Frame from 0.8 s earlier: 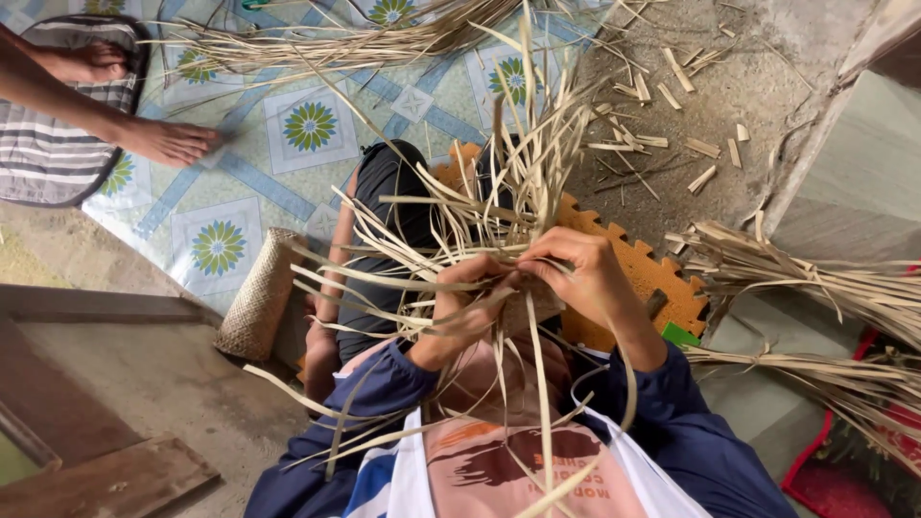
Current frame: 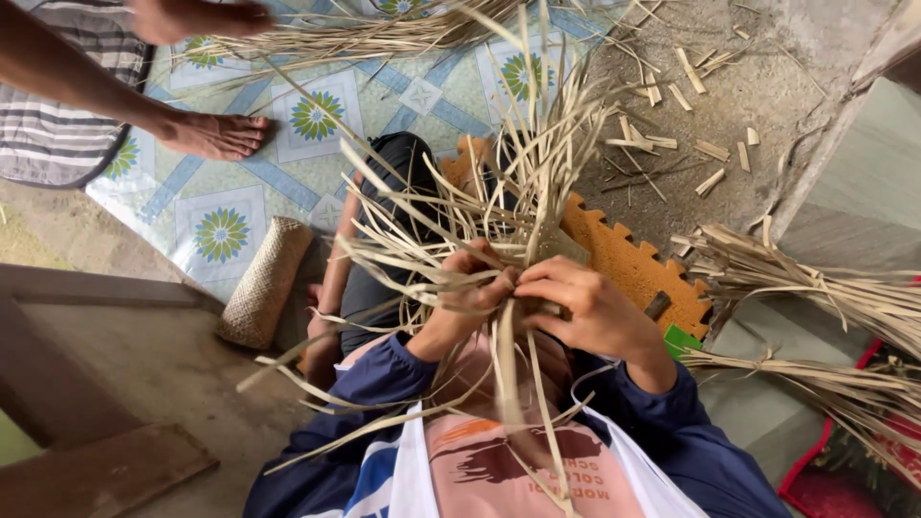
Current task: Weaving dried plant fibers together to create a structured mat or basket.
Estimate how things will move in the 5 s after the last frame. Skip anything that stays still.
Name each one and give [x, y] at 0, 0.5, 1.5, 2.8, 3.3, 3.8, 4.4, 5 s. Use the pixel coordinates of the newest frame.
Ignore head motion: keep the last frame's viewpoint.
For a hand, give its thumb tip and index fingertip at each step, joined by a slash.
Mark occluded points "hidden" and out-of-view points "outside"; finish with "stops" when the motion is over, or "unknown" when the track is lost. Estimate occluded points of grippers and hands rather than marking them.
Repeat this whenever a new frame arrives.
left hand: [522, 267]/[509, 271] [517, 272]/[500, 264] [523, 276]/[516, 267] [524, 279]/[522, 260] [554, 259]/[549, 237] [538, 283]/[543, 280] [546, 288]/[545, 268] [541, 281]/[541, 267]
right hand: [522, 316]/[520, 296] [533, 314]/[524, 290] [539, 270]/[536, 264] [531, 377]/[501, 377] [566, 273]/[564, 258] [552, 287]/[552, 265] [552, 280]/[535, 274] [548, 264]/[541, 256]

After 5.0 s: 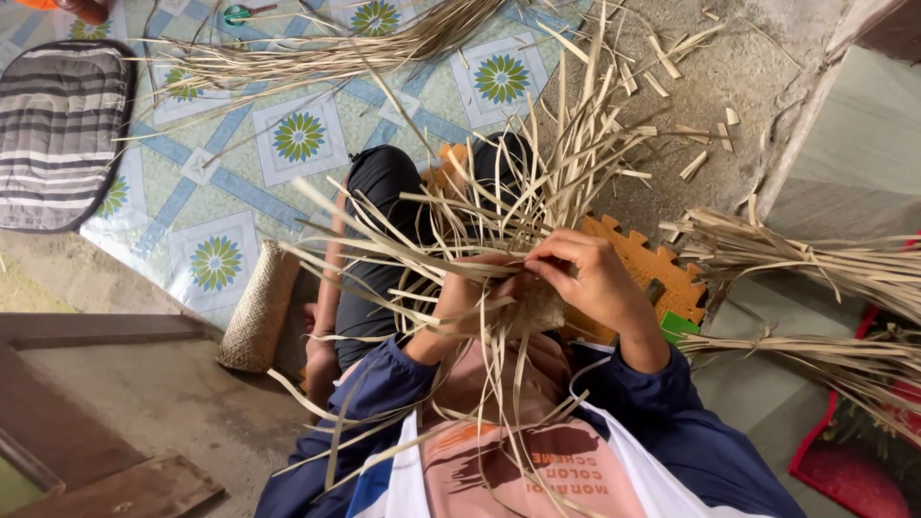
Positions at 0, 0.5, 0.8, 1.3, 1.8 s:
left hand: [526, 283]/[526, 269] [522, 275]/[516, 275] [520, 268]/[513, 276] [525, 274]/[507, 280] [525, 273]/[500, 264]
right hand: [531, 266]/[523, 258] [527, 270]/[525, 262] [546, 240]/[541, 238] [528, 312]/[524, 313] [522, 293]/[527, 294]

